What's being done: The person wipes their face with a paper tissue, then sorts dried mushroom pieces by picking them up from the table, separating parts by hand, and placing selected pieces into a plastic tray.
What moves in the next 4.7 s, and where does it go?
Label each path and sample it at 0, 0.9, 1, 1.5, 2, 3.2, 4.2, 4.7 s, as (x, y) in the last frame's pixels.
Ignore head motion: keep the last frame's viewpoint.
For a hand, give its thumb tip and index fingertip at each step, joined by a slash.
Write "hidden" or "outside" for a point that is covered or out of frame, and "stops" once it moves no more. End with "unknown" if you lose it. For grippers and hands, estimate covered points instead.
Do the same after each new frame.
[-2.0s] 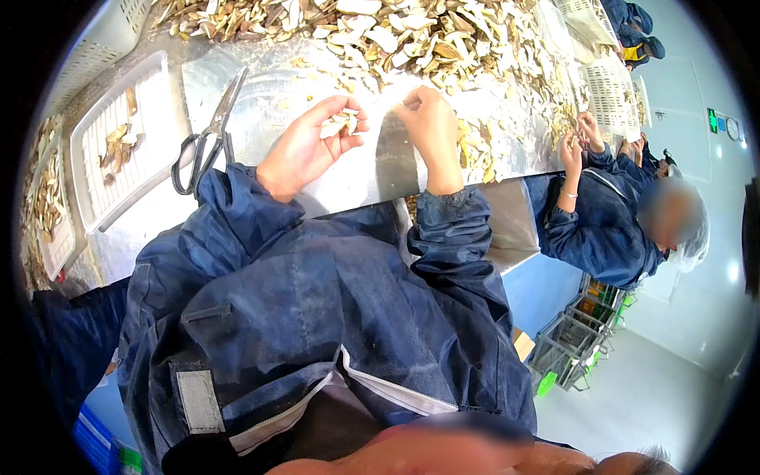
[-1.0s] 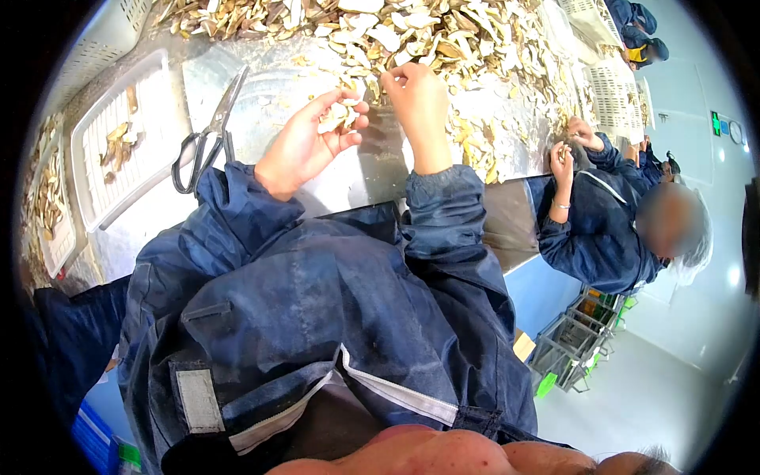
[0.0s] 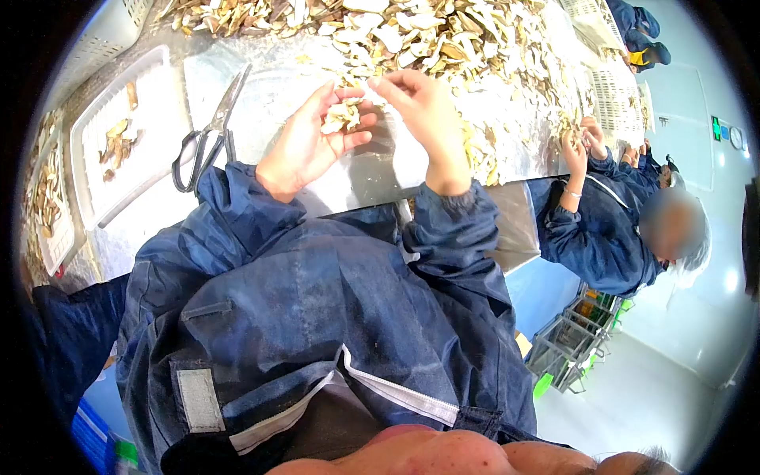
handful of dried mushroom pieces: (341, 116) (337, 116) (338, 116) (330, 114) (326, 114) (320, 104) stops
left hand: (334, 89)/(362, 94) (333, 93)/(352, 96) (333, 92)/(354, 96) (316, 84)/(346, 91) (315, 81)/(342, 89) (309, 78)/(329, 81) (299, 73)/(339, 79) (296, 73)/(337, 78)
right hand: (379, 87)/(384, 87) (393, 97)/(402, 99) (396, 104)/(403, 105) (391, 85)/(404, 84) (364, 72)/(372, 65) (367, 76)/(372, 64) (362, 65)/(370, 62) (333, 104)/(330, 85)

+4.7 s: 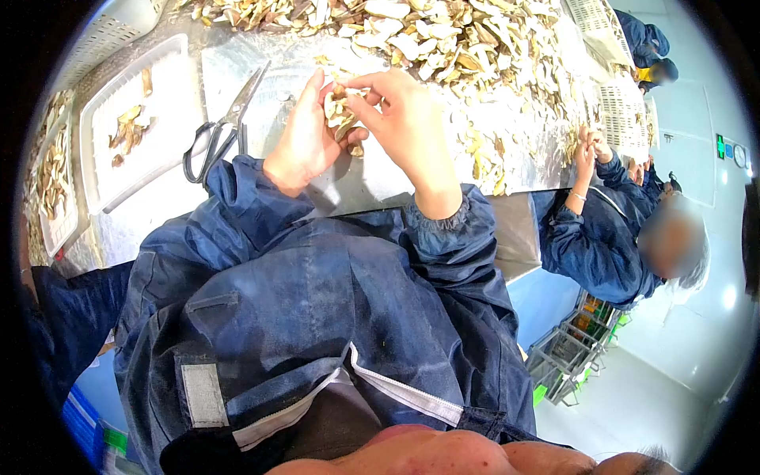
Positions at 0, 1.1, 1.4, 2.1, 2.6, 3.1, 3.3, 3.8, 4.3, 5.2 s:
handful of dried mushroom pieces: (338, 110) (360, 146) (345, 126) (207, 115) (136, 121) stops
handful of dried mushroom slices: hidden hidden hidden hidden hidden (305, 101) (314, 107) (317, 114) (321, 123) (323, 119)
left hand: (316, 73)/(356, 80) (385, 119)/(387, 125) (356, 94)/(361, 99) (127, 94)/(118, 86) (308, 81)/(336, 93) (308, 81)/(319, 76) (320, 85)/(333, 81) (324, 84)/(342, 85) (334, 100)/(348, 101) (325, 87)/(346, 90)
right hand: (353, 106)/(351, 86) (400, 130)/(397, 130) (435, 126)/(441, 118) (365, 152)/(375, 143) (354, 114)/(361, 108) (381, 107)/(385, 93) (422, 90)/(435, 82) (379, 93)/(393, 95) (385, 104)/(405, 96) (380, 96)/(384, 94)

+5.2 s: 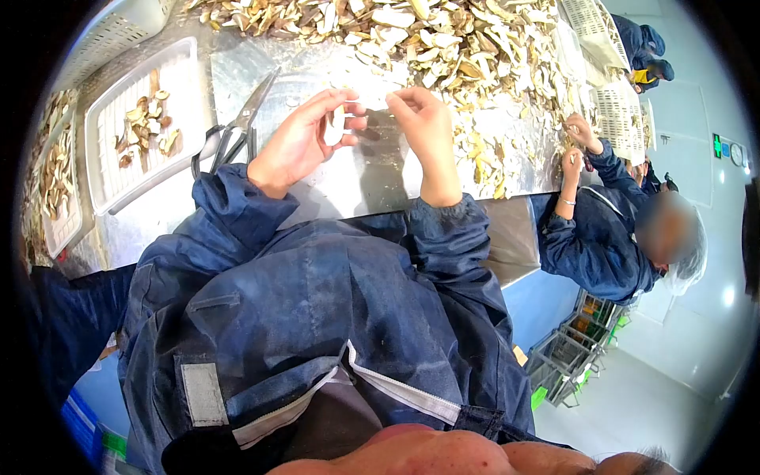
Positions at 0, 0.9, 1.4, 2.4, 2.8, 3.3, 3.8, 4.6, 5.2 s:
handful of dried mushroom slices: (334, 125) (336, 119) (326, 120) (318, 117) (313, 113) (334, 120) (315, 117) (327, 126) (319, 119)
left hand: (336, 94)/(356, 97) (326, 85)/(354, 92) (322, 85)/(347, 94) (311, 82)/(334, 88) (306, 81)/(327, 84) (323, 82)/(354, 94) (309, 81)/(333, 85) (324, 86)/(345, 97) (312, 81)/(335, 89)
right hand: (388, 103)/(391, 102) (398, 87)/(394, 92) (389, 80)/(394, 73) (371, 96)/(377, 90) (359, 106)/(377, 94) (376, 72)/(373, 74) (367, 79)/(372, 77) (453, 100)/(468, 94) (419, 95)/(425, 89)

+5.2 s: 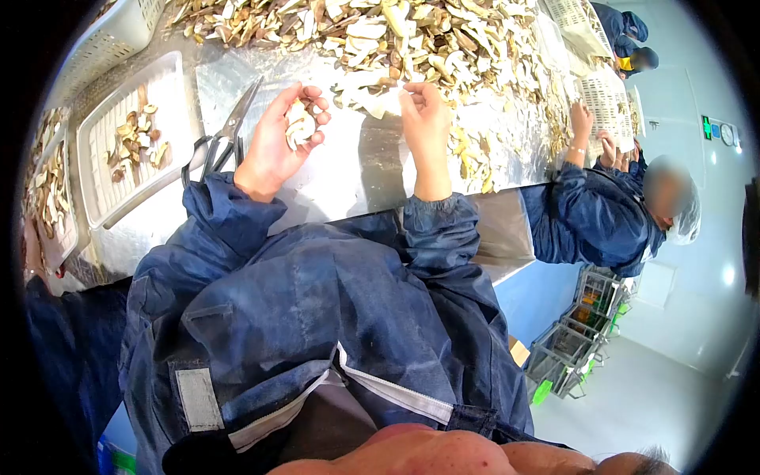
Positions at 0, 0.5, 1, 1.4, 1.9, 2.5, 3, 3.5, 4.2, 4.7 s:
handful of dried mushroom slices: (300, 123) (300, 124) (314, 119) (315, 126) (312, 126) (315, 125) (138, 118) (131, 131) stops
handful of dried mushroom pieces: hidden hidden hidden hidden hidden hidden hidden hidden (367, 151) (319, 121)
left hand: (293, 87)/(315, 94) (292, 87)/(314, 95) (294, 85)/(332, 92) (307, 95)/(330, 97) (300, 91)/(329, 96) (305, 92)/(333, 92) (130, 110)/(137, 95) (302, 148)/(302, 125) (375, 153)/(367, 165) (332, 97)/(344, 100)
right hand: (398, 95)/(405, 89) (368, 122)/(377, 117) (371, 83)/(378, 67) (380, 76)/(386, 80) (368, 85)/(372, 74) (375, 88)/(380, 82) (369, 103)/(372, 102) (340, 147)/(335, 143) (376, 155)/(371, 154) (399, 111)/(406, 98)

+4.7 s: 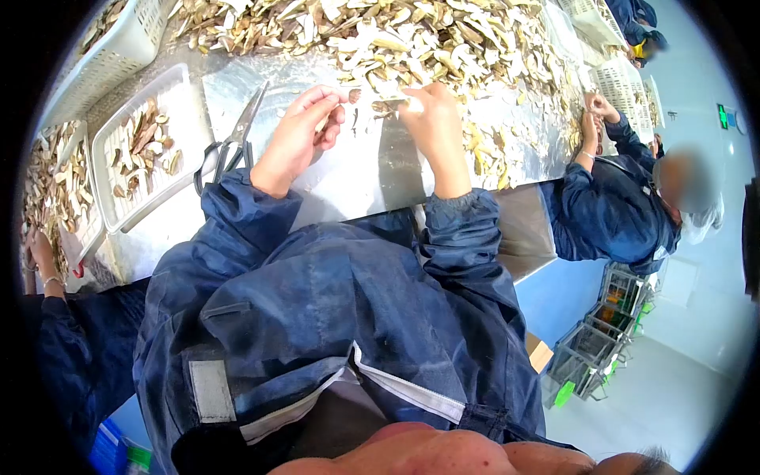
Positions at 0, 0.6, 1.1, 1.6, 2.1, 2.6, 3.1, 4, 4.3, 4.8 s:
handful of dried mushroom pieces: (323, 122) (338, 144) (334, 146) (330, 138) (327, 130) stops
yellowish dried mushroom slice: (411, 103) (377, 110) (365, 121) (367, 129) (347, 116) (325, 114) (326, 119) hidden hidden hidden
left hand: (334, 98)/(346, 100) (357, 113)/(367, 112) (357, 117)/(366, 119) (362, 124)/(369, 126) (336, 101)/(351, 105) (320, 93)/(336, 100) (326, 96)/(339, 103) (328, 95)/(344, 103) (333, 103)/(346, 105) (319, 93)/(340, 99)
right hand: (405, 108)/(411, 95) (376, 120)/(390, 104) (372, 120)/(370, 111) (375, 123)/(370, 119) (409, 111)/(412, 109) (379, 133)/(385, 126) (391, 118)/(388, 114) (382, 119)/(384, 118) (383, 108)/(388, 103) (376, 79)/(383, 80)

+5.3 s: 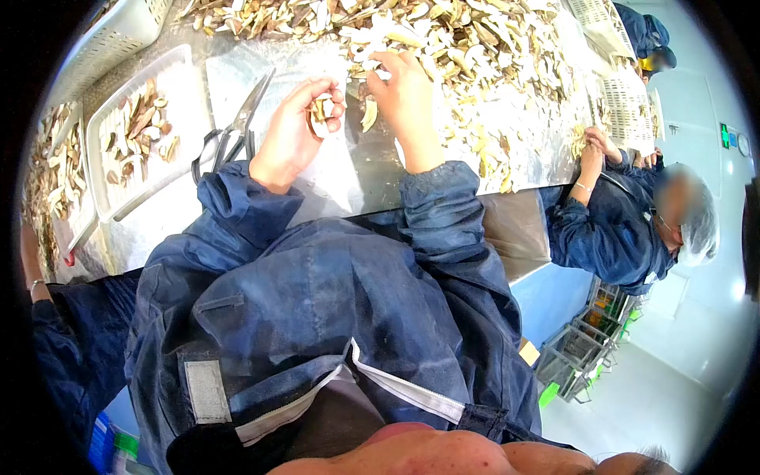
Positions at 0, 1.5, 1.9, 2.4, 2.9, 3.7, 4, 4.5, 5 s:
handful of dried mushroom pieces: (322, 114) (331, 119) (324, 113) (318, 111) (322, 114) (333, 118) stops
left hand: (322, 84)/(334, 84) (338, 93)/(346, 89) (321, 78)/(338, 83) (319, 81)/(331, 79) (318, 78)/(337, 82) (330, 87)/(351, 91) (330, 86)/(354, 90) (334, 88)/(359, 92) (328, 85)/(356, 90)
right hand: (373, 72)/(377, 65) (375, 104)/(387, 92) (373, 90)/(381, 80) (380, 86)/(380, 79) (375, 112)/(391, 111) (395, 70)/(402, 66) (404, 87)/(404, 86) (390, 85)/(405, 75) (392, 71)/(400, 65)

